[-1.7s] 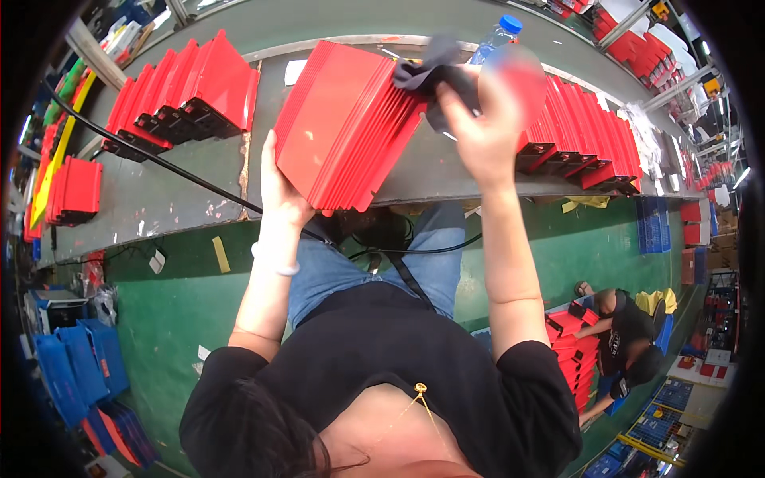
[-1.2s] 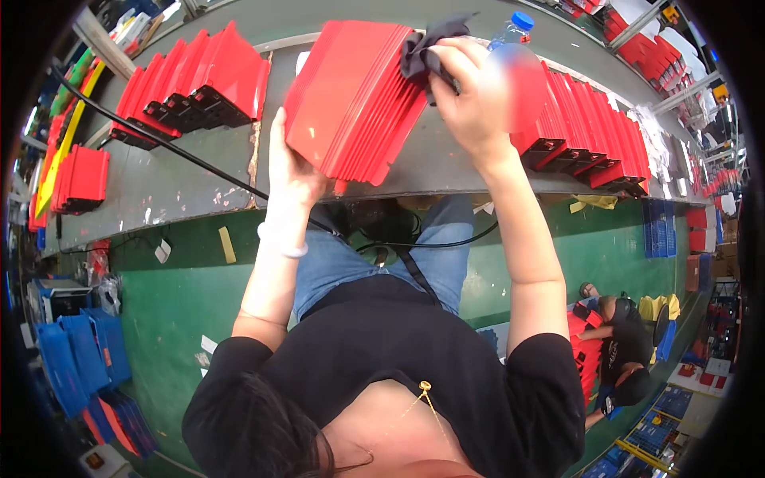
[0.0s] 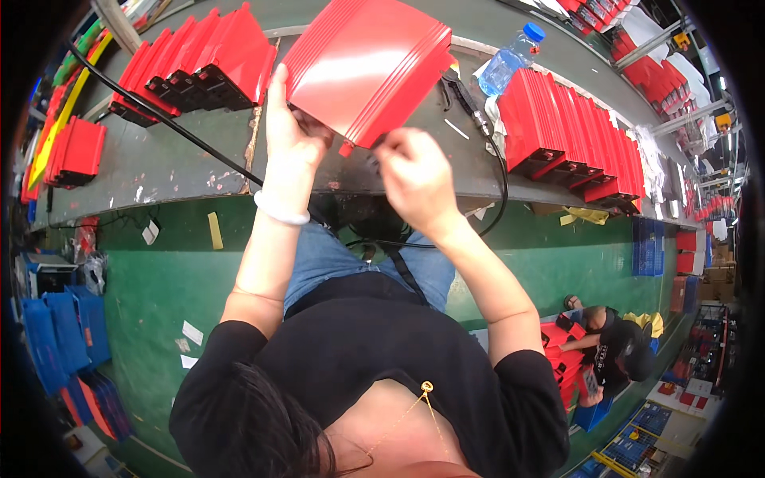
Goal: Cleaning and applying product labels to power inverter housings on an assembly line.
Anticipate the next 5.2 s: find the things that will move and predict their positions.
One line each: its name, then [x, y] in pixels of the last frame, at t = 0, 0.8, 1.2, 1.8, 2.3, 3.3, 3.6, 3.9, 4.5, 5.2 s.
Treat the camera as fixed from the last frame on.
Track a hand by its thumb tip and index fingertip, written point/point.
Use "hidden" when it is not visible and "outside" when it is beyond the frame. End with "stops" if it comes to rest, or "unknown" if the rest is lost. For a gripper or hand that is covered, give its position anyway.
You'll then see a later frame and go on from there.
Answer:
red power inverter: [365, 69] [363, 63] [379, 68] [378, 73] [368, 86] [402, 160] [414, 188] [399, 190] [398, 191] [373, 132]
dark grey cleaning cloth: [378, 155] [416, 95] [438, 92] [457, 73] [441, 190] [444, 119] [398, 114] [354, 107] [340, 110] hidden
left hand: [280, 69]/[306, 70] [276, 59]/[308, 61] [296, 60]/[326, 65] [300, 65]/[332, 71] [322, 103]/[307, 74] [386, 190]/[371, 123] [404, 197]/[394, 139] [398, 189]/[386, 140] [397, 192]/[389, 131] [315, 134]/[307, 84]
right hand: [381, 169]/[379, 161] [419, 127]/[411, 105] [449, 119]/[427, 102] [467, 90]/[454, 71] [497, 132]/[489, 120] [422, 123]/[431, 112] [362, 115]/[367, 105] [400, 137]/[377, 126] [405, 139]/[380, 120] [452, 119]/[446, 107]

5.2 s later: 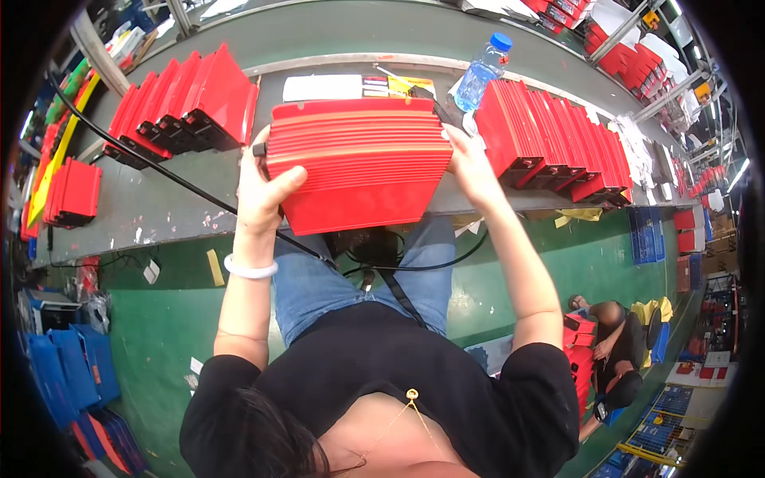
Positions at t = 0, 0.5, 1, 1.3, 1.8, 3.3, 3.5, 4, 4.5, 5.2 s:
red power inverter: [356, 164] [321, 155] [340, 163] [337, 163] [341, 161] [349, 150] [343, 138] [343, 136] [348, 137] [359, 127]
dark grey cleaning cloth: hidden hidden [392, 101] [391, 105] [389, 143] [287, 208] [423, 155] [340, 120] [332, 170] [357, 191]
left hand: [300, 172]/[289, 123] [271, 172]/[261, 127] [307, 174]/[289, 136] [307, 176]/[282, 139] [335, 198]/[306, 146] [325, 198]/[300, 150] [332, 183]/[301, 139] [290, 139]/[298, 130] [310, 137]/[303, 127] [331, 151]/[313, 113]
right hand: [433, 142]/[426, 131] [414, 139]/[418, 135] [382, 111]/[383, 104] [399, 108]/[393, 100] [391, 130]/[396, 119] [309, 207]/[298, 195] [419, 161]/[418, 151] [328, 161]/[321, 139] [349, 168]/[352, 160] [384, 166]/[386, 159]

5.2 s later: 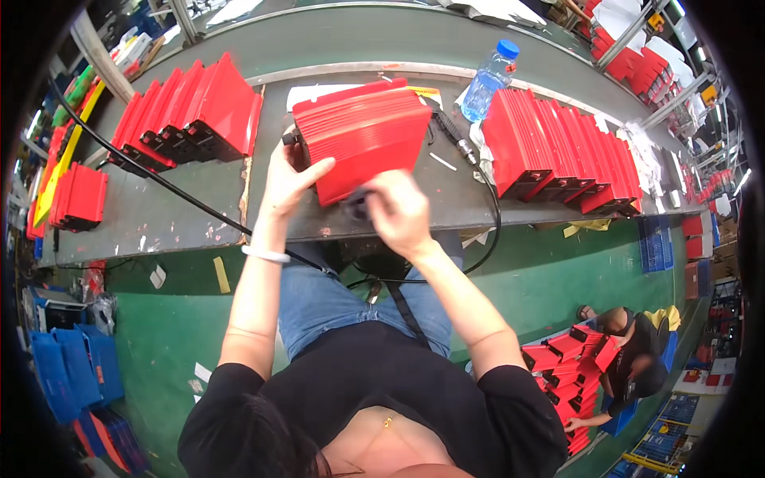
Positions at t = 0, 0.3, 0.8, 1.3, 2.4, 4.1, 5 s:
red power inverter: [361, 137] [367, 138] [315, 163] [314, 173] [313, 171] [324, 160] [322, 158]
dark grey cleaning cloth: [359, 203] [451, 147] [377, 217] [308, 90] [353, 257] [344, 112] [352, 132]
left hand: [332, 163]/[315, 122] [324, 165]/[311, 104] [287, 113]/[282, 103] [287, 114]/[287, 102] [292, 106]/[293, 97] [279, 123]/[309, 116] [270, 98]/[313, 102]
right hand: [386, 178]/[389, 170] [426, 140]/[430, 121] [370, 176]/[371, 166] [312, 90]/[314, 88] [361, 252]/[362, 247] [330, 114]/[329, 116] [355, 139]/[354, 130]

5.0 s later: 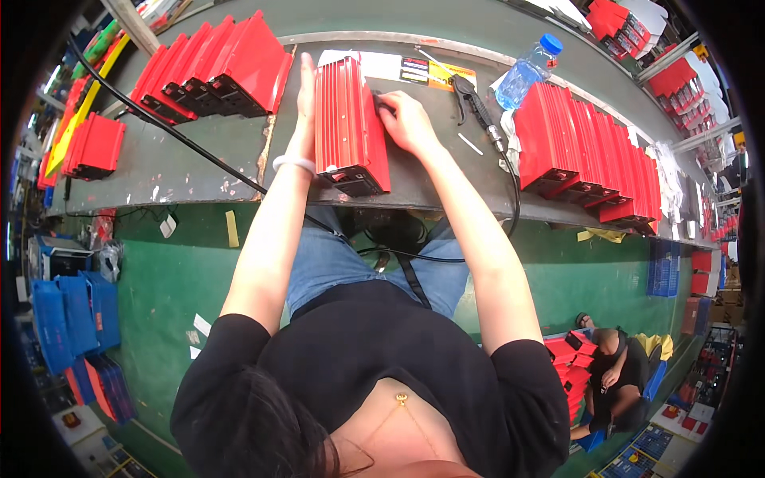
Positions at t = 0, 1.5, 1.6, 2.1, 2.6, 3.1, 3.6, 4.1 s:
red power inverter: [349, 124] [363, 131] [350, 131] [348, 151] [309, 233] [265, 267] [257, 269] [248, 270]
dark grey cleaning cloth: [381, 103] hidden hidden hidden [403, 127] stops
black air blow gun with hose: [471, 100] [471, 100] [471, 100] [474, 98] [516, 143] [365, 283] [356, 245] [352, 295]
left hand: [302, 59]/[345, 68] [309, 136]/[322, 123] [304, 149]/[306, 123] [311, 202]/[297, 151] [291, 288]/[275, 232] [264, 308]/[242, 278] [257, 308]/[235, 281] [246, 297]/[225, 277]
right hand: [384, 110]/[384, 101] [439, 129]/[414, 125] [428, 119]/[417, 117] [491, 128]/[501, 119] [556, 187]/[504, 153] [399, 312]/[389, 298] [384, 279]/[386, 272] [378, 307]/[375, 291]

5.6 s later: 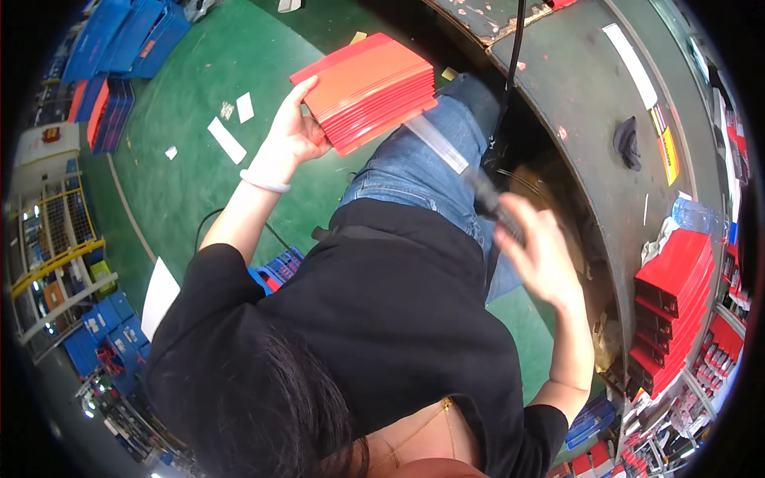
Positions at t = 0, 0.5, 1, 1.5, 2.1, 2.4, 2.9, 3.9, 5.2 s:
red power inverter: [365, 92] [363, 82] [454, 99] [493, 98] [503, 101] [512, 101] [512, 98] [539, 95] [557, 137]
dark grey cleaning cloth: [626, 143] [626, 143] [626, 143] [626, 143] [625, 141] [642, 210] [601, 191] [643, 185] [658, 215]
black air blow gun with hose: [493, 201] [577, 228] [665, 201] stops
left hand: [314, 74]/[342, 89] [312, 66]/[338, 73] [370, 64]/[415, 56] [416, 45]/[464, 48] [422, 49]/[466, 52] [436, 50]/[477, 53] [438, 44]/[483, 51] [468, 43]/[514, 57] [504, 82]/[535, 100]
right hand: [501, 233]/[503, 197] [572, 271]/[567, 242] [654, 209]/[666, 210] [620, 215]/[628, 195] [631, 150]/[636, 149] [652, 209]/[659, 201] [582, 209]/[597, 197] [625, 205]/[635, 197] [645, 215]/[660, 208]

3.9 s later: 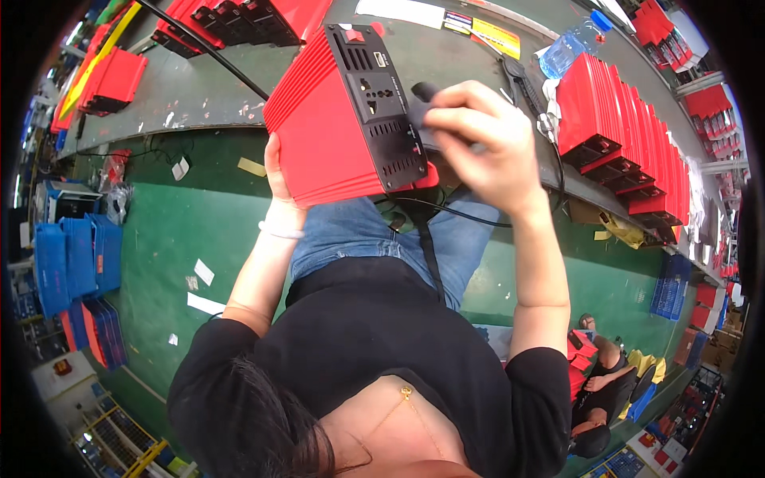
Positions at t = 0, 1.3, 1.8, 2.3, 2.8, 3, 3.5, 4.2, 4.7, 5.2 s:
red power inverter: [344, 117] [378, 133] [409, 126] [454, 119] [454, 108] [442, 103] [429, 84] [405, 72] [417, 74] [445, 67]
dark grey cleaning cloth: [424, 105] [461, 108] [509, 152] hidden hidden hidden hidden [516, 84] [486, 60] [509, 78]
left hand: [268, 134]/[306, 110] [304, 141]/[343, 125] [334, 128]/[358, 100] [360, 58]/[419, 92] [365, 47]/[423, 86] [378, 52]/[412, 93] [389, 59]/[399, 66] [389, 62]/[385, 59] [412, 33]/[408, 35] [437, 93]/[365, 28]
right hand: [436, 133]/[431, 120] [460, 119]/[463, 100] [519, 136]/[512, 121] [516, 137]/[487, 119] [519, 127]/[488, 114] [523, 116]/[495, 107] [507, 89]/[479, 93] [545, 52]/[532, 53] [440, 39]/[432, 11] [487, 12]/[480, 0]

